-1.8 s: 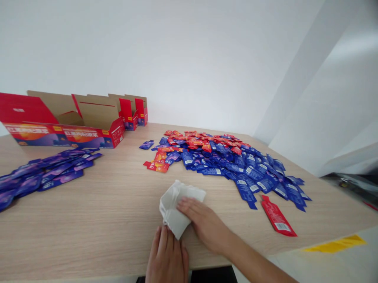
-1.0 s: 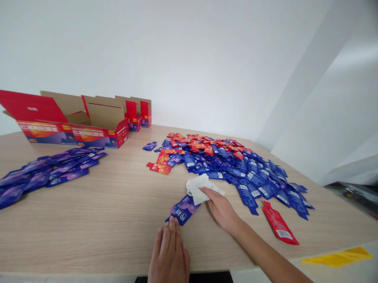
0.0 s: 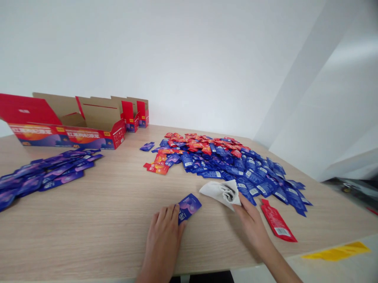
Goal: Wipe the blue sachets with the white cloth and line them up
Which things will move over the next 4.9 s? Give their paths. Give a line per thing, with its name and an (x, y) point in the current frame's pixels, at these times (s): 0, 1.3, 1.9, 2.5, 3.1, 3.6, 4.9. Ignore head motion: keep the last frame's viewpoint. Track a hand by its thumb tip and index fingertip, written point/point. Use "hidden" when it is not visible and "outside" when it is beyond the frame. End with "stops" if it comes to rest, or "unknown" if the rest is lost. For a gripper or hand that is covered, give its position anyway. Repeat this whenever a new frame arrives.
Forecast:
white cloth: (222, 193) (231, 208) (230, 210) (229, 213) (228, 210) (229, 210) (188, 205)
blue sachet: (186, 208) (192, 219) (192, 218) (191, 218) (191, 218) (191, 217) (181, 225)
left hand: (181, 219)/(180, 207) (172, 241)/(180, 222) stops
right hand: (231, 201)/(228, 190) (238, 201)/(234, 193) (237, 203)/(233, 195) (236, 205)/(230, 197) (236, 207)/(227, 203) (235, 207)/(227, 201) (197, 223)/(187, 204)

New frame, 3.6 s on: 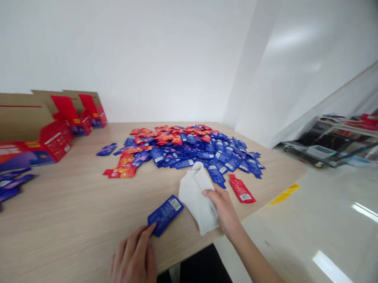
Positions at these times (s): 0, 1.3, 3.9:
white cloth: (198, 197) (158, 205) (156, 210)
blue sachet: (165, 215) (157, 226) hidden
left hand: (147, 245)/(153, 226) (154, 262)/(159, 238) unknown
right hand: (204, 191)/(197, 188) (170, 219)/(157, 204) (175, 223)/(153, 213)

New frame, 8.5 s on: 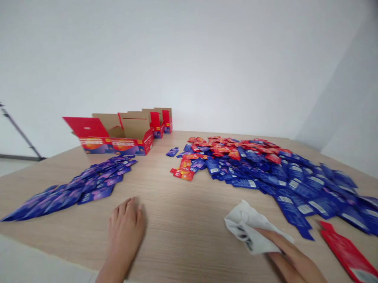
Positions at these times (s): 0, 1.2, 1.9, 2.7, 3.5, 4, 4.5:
white cloth: (251, 228) (263, 224) (243, 237) (217, 214) (202, 227) (245, 212) (239, 215)
blue sachet: hidden (241, 230) (201, 230) (206, 233) (214, 230) (220, 228) (217, 230)
left hand: (139, 206)/(136, 199) (220, 245)/(219, 231) (197, 234)/(193, 213) (202, 249)/(209, 231) (200, 253)/(207, 237) (202, 254)/(205, 233) (207, 266)/(210, 238)
right hand: (267, 251)/(256, 231) (241, 218)/(239, 222) (247, 270)/(240, 232) (232, 236)/(219, 212) (216, 246)/(205, 219) (246, 233)/(244, 211) (244, 235)/(238, 215)

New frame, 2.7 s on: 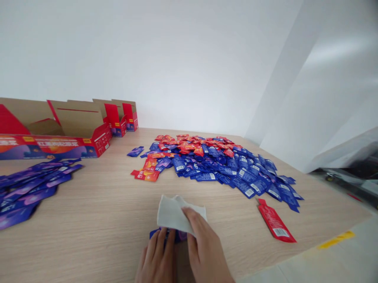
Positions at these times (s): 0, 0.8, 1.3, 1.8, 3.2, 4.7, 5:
white cloth: (178, 214) (165, 230) (206, 205) (201, 209) (176, 226) (168, 233) (214, 199)
blue sachet: (169, 235) (177, 230) (183, 227) (180, 229) hidden (192, 217) (183, 225)
left hand: (165, 253)/(172, 232) (163, 258)/(170, 239) (164, 259)/(166, 236) (169, 269)/(171, 240) (173, 275)/(174, 249) (174, 273)/(179, 239) (175, 277)/(172, 245)
right hand: (192, 232)/(180, 211) (179, 245)/(168, 221) (205, 224)/(204, 205) (204, 227)/(200, 209) (188, 246)/(167, 229) (179, 253)/(162, 235) (220, 214)/(212, 200)

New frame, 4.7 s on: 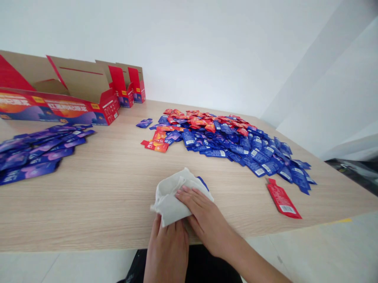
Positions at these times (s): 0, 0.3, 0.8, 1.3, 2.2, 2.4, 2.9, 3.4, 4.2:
white cloth: (177, 197) (222, 174) (190, 189) (181, 194) (209, 181) (215, 175) (220, 174) (204, 177) (210, 169)
blue sachet: (200, 186) (190, 192) hidden hidden (184, 194) (189, 191) (189, 190) (184, 193) (189, 190)
left hand: (181, 227)/(187, 203) (183, 230)/(180, 206) stops
right hand: (187, 213)/(172, 198) (227, 187)/(220, 175) (202, 204)/(185, 189) (193, 208)/(179, 189) (221, 198)/(202, 180) (225, 188)/(211, 173) (227, 187)/(212, 172) (215, 192)/(196, 178) (219, 183)/(203, 169)

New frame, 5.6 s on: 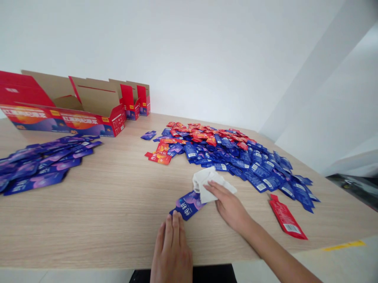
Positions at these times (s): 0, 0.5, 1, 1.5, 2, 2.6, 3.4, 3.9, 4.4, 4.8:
white cloth: (210, 183) (206, 190) (189, 199) (190, 200) (186, 203) (210, 189) (187, 203) (226, 190) (238, 192) (216, 195)
blue sachet: (189, 205) (187, 207) hidden hidden hidden (189, 206) (191, 204) (192, 203) (193, 199) (197, 212)
left hand: (188, 244)/(182, 220) (186, 243)/(182, 220) (186, 243)/(181, 221) (185, 243)/(181, 221) (185, 242)/(183, 220) (186, 241)/(181, 219) (184, 241)/(181, 221) (182, 222)/(180, 202) (179, 200)/(184, 201) (182, 231)/(185, 211)
right hand: (220, 201)/(204, 186) (216, 205)/(198, 191) (195, 215)/(182, 204) (195, 217)/(182, 205) (194, 222)/(180, 208) (213, 205)/(205, 191) (197, 218)/(185, 204) (232, 201)/(226, 189) (243, 197)/(235, 186) (221, 207)/(215, 190)

